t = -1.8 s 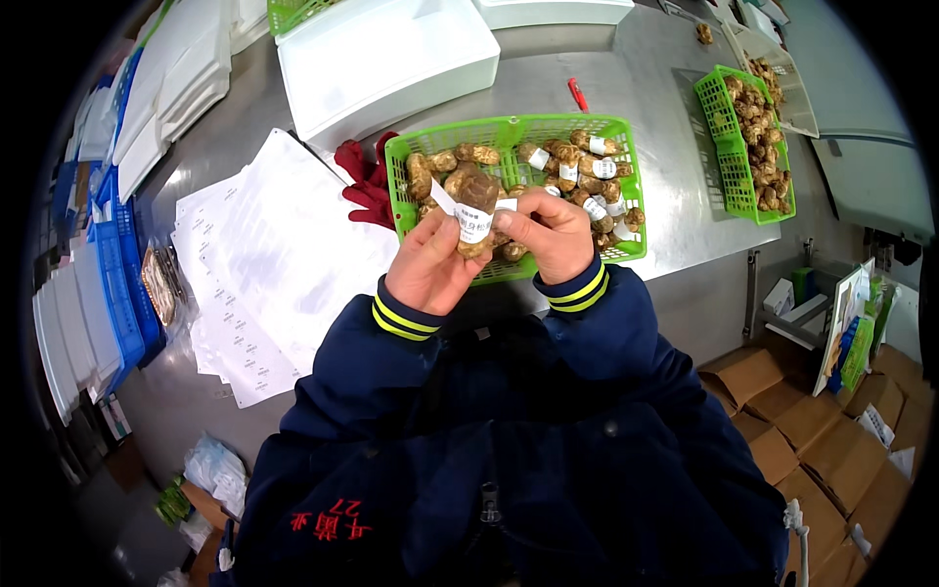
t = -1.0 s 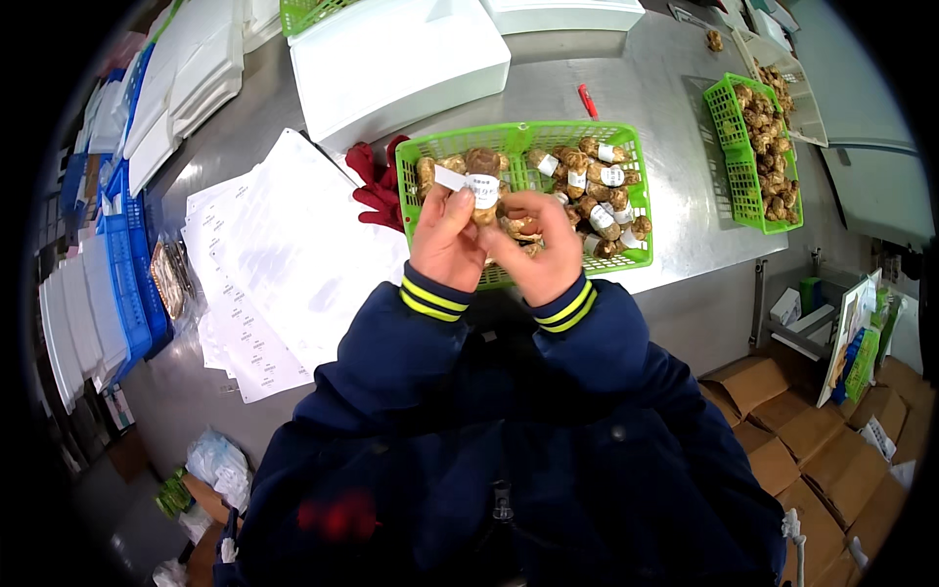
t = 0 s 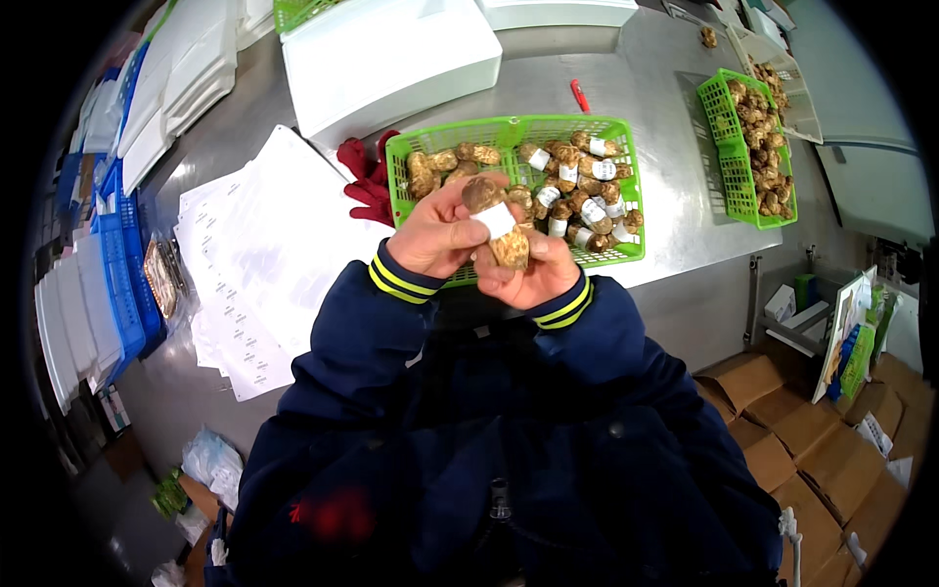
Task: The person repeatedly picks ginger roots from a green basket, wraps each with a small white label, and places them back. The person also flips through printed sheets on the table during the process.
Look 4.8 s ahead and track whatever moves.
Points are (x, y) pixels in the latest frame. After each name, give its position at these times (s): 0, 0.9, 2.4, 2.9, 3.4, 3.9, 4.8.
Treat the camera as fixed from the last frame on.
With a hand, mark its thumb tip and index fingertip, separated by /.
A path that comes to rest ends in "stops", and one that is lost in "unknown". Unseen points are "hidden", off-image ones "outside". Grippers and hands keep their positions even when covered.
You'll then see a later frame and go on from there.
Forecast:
thick brown ginger root: (497, 223) (609, 220) hidden hidden hidden hidden hidden
white label strip: (496, 220) (609, 214) hidden hidden hidden hidden hidden
printed label sheet: (239, 293) (239, 293) (291, 257) (285, 282) (275, 271) (266, 278) (261, 277)
left hand: (481, 225)/(504, 178) (330, 275)/(323, 263) (265, 335)/(253, 322) (315, 356)/(295, 342) (314, 351)/(284, 332) (314, 346)/(294, 331) (305, 342)/(299, 336)
right hand: (534, 238)/(482, 226) (602, 216)/(608, 193) (323, 278)/(331, 269) (316, 301)/(328, 306) (335, 302)/(339, 301) (323, 322)/(321, 319) (321, 323)/(316, 313)

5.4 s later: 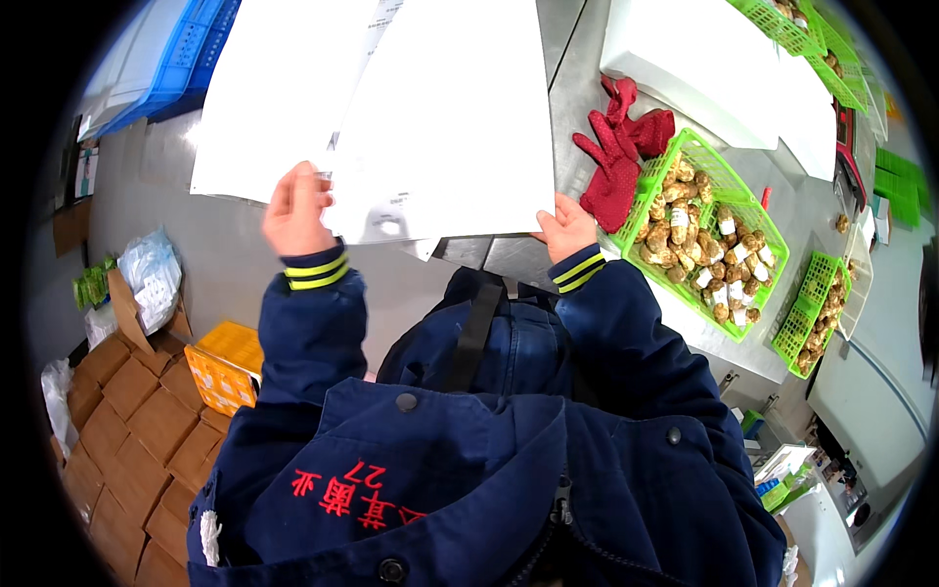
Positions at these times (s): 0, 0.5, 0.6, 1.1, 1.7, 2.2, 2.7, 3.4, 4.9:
white label strip: (374, 223) (608, 209) (633, 203) (780, 268) (734, 266) (722, 260) (728, 293) (742, 263) (745, 313)
brown ginger root: hidden hidden hidden hidden (711, 265) (724, 261) (733, 293) (745, 265) (742, 315)
left hand: (319, 171)/(325, 166) (597, 252)/(620, 247) (627, 267)/(652, 258) (686, 255)/(704, 238) (716, 262)/(716, 244) (716, 260)/(722, 246) (731, 285)/(735, 288) (741, 268)/(742, 257) (622, 257)/(628, 234)
right hand: (536, 213)/(538, 191) (625, 266)/(617, 250) (648, 275)/(639, 259) (768, 317)/(768, 311) (749, 311)/(745, 307) (731, 292)/(733, 292) (737, 303)/(738, 294) (729, 292)/(750, 281) (735, 312)/(753, 304)

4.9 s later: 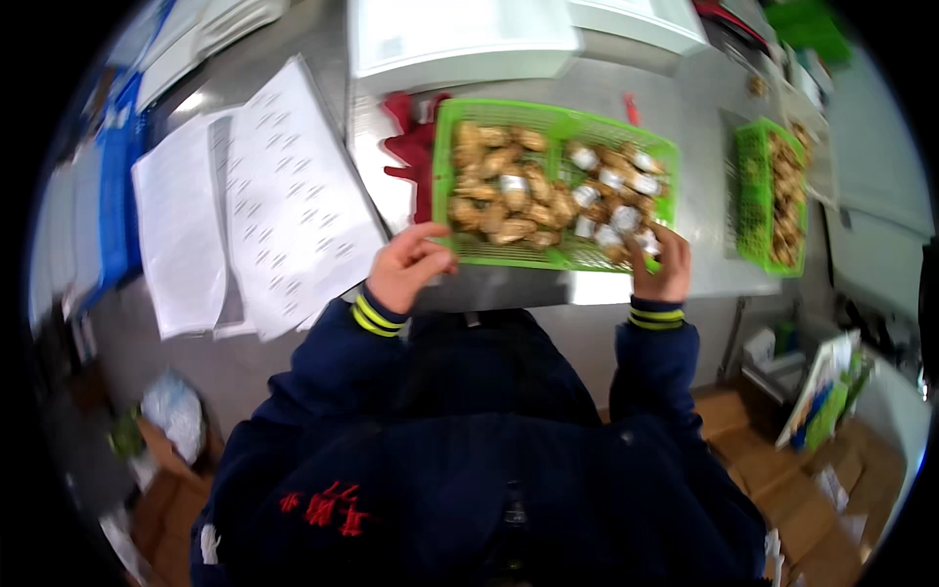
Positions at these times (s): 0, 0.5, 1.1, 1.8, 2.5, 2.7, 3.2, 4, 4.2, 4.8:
white label strip: hidden hidden (335, 269) (310, 268) (658, 185) (653, 190) (608, 196) (545, 209) (567, 199) (564, 211)
brown ginger root: hidden hidden hidden hidden hidden hidden (567, 204) (533, 218) (539, 213) (554, 207)
left hand: (444, 257)/(447, 232) (349, 296)/(347, 282) (341, 263)/(336, 252) (297, 269)/(286, 257) (542, 192)/(539, 173) (578, 214)/(557, 186) (556, 201)/(563, 190) (520, 211)/(538, 200) (521, 213)/(542, 200) (544, 226)/(563, 208)
right hand: (633, 247)/(649, 227) (384, 250)/(407, 212) (361, 257)/(359, 246) (339, 277)/(338, 257) (688, 245)/(681, 239) (688, 249)/(682, 243) (659, 240)/(655, 237) (596, 236)/(602, 237) (620, 236)/(623, 237) (616, 242)/(620, 241)

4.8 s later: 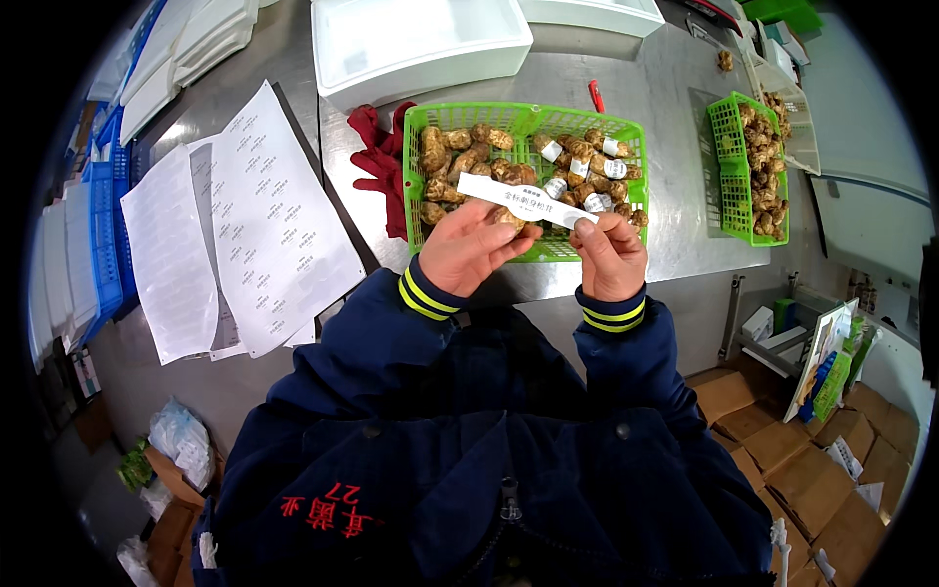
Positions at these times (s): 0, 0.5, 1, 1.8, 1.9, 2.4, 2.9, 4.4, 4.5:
white label strip: (527, 203) (511, 207) (513, 223) (527, 208) (519, 188) (523, 184) (527, 218) hidden hidden
brown ginger root: (514, 200) (510, 194) (519, 213) (532, 199) (522, 183) (525, 181) (527, 218) hidden hidden
left hand: (505, 220)/(524, 200) (496, 210)/(515, 201) (490, 221)/(518, 213) (510, 211)/(528, 199) (511, 196)/(519, 186) (507, 187)/(511, 181) (519, 211)/(543, 197) (327, 290)/(336, 289) (324, 289)/(331, 288)
right hand: (582, 227)/(586, 226) (562, 225)/(568, 225) (543, 224)/(552, 226) (549, 217)/(549, 201) (532, 221)/(550, 196) (523, 217)/(539, 186) (562, 233)/(521, 216) (352, 251)/(371, 215) (352, 243)/(370, 212)

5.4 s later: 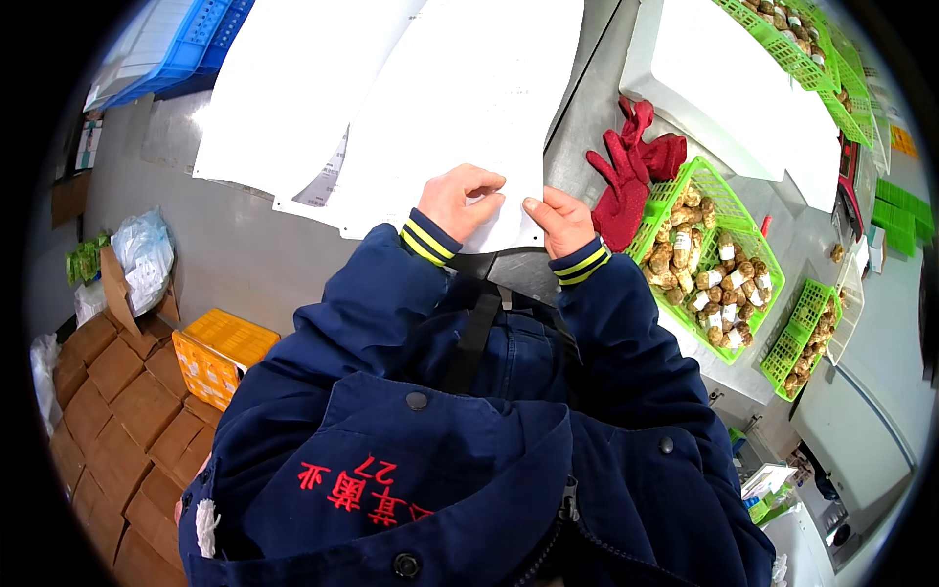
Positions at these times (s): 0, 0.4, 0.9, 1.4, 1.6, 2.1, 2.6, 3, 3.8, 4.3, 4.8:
printed label sheet: (455, 110) (462, 108) (503, 114) (583, 149) stops
white label strip: (487, 200) (488, 200) (457, 222) (717, 249) (767, 294) (764, 304) (728, 281) (719, 279) (723, 284) (727, 284) (720, 315)
brown ginger root: hidden hidden hidden hidden hidden hidden (719, 284) (716, 276) (718, 282) (727, 286) (725, 319)
left hand: (498, 196)/(501, 180) (499, 195)/(499, 182) (425, 163)/(423, 154) (681, 303)/(708, 294) (697, 261)/(712, 258) (694, 246)/(711, 247) (719, 279)/(724, 259) (711, 279)/(714, 249) (707, 283)/(712, 268) (719, 285)/(724, 275) (720, 314)/(726, 309)
right hand: (528, 201)/(517, 191) (534, 203)/(522, 193) (551, 233)/(565, 208) (712, 308)/(706, 295) (752, 340)/(751, 334) (753, 351)/(754, 343) (736, 325)/(735, 317) stops

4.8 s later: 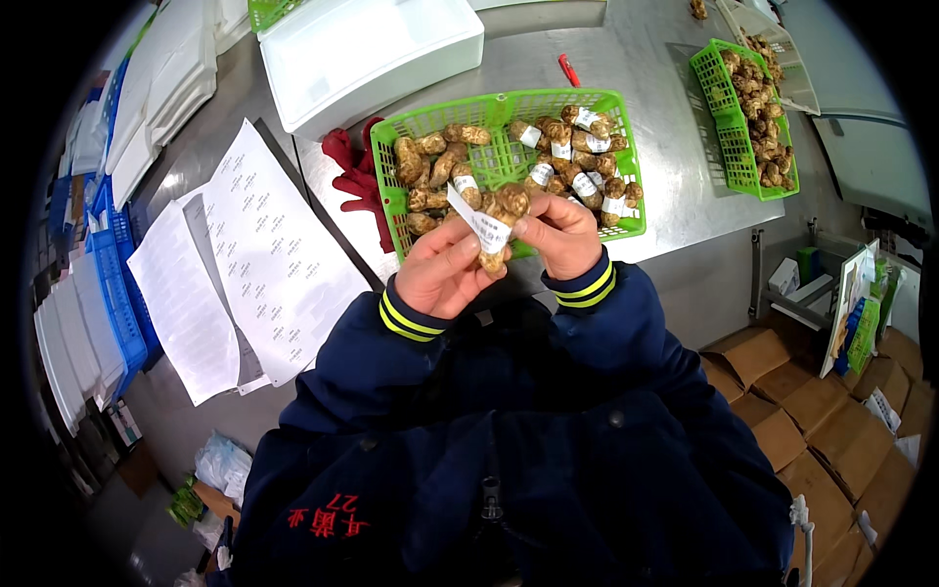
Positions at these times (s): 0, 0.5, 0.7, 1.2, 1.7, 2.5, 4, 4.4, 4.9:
printed label sheet: (274, 257) (274, 257) (274, 257) (274, 257) (274, 257) (274, 257) (274, 257) (274, 257) (258, 268)
white label strip: (489, 232) (520, 281) (508, 225) (502, 200) (503, 207) (495, 225) (593, 162) hidden hidden
brown ginger root: (500, 229) (543, 283) (521, 220) (508, 190) (499, 198) (492, 227) (594, 167) hidden hidden
left hand: (469, 239)/(497, 217) (504, 282)/(535, 244) (488, 238)/(508, 205) (485, 211)/(487, 193) (473, 206)/(482, 197) (470, 231)/(482, 182) (418, 282)/(421, 261) (358, 322)/(357, 309) (320, 275)/(310, 264)
right hand: (515, 223)/(516, 219) (531, 267)/(503, 231) (529, 231)/(522, 203) (503, 229)/(518, 196) (513, 238)/(503, 201) (530, 230)/(497, 247) (583, 172)/(580, 159) (367, 288)/(370, 240) (340, 262)/(340, 255)

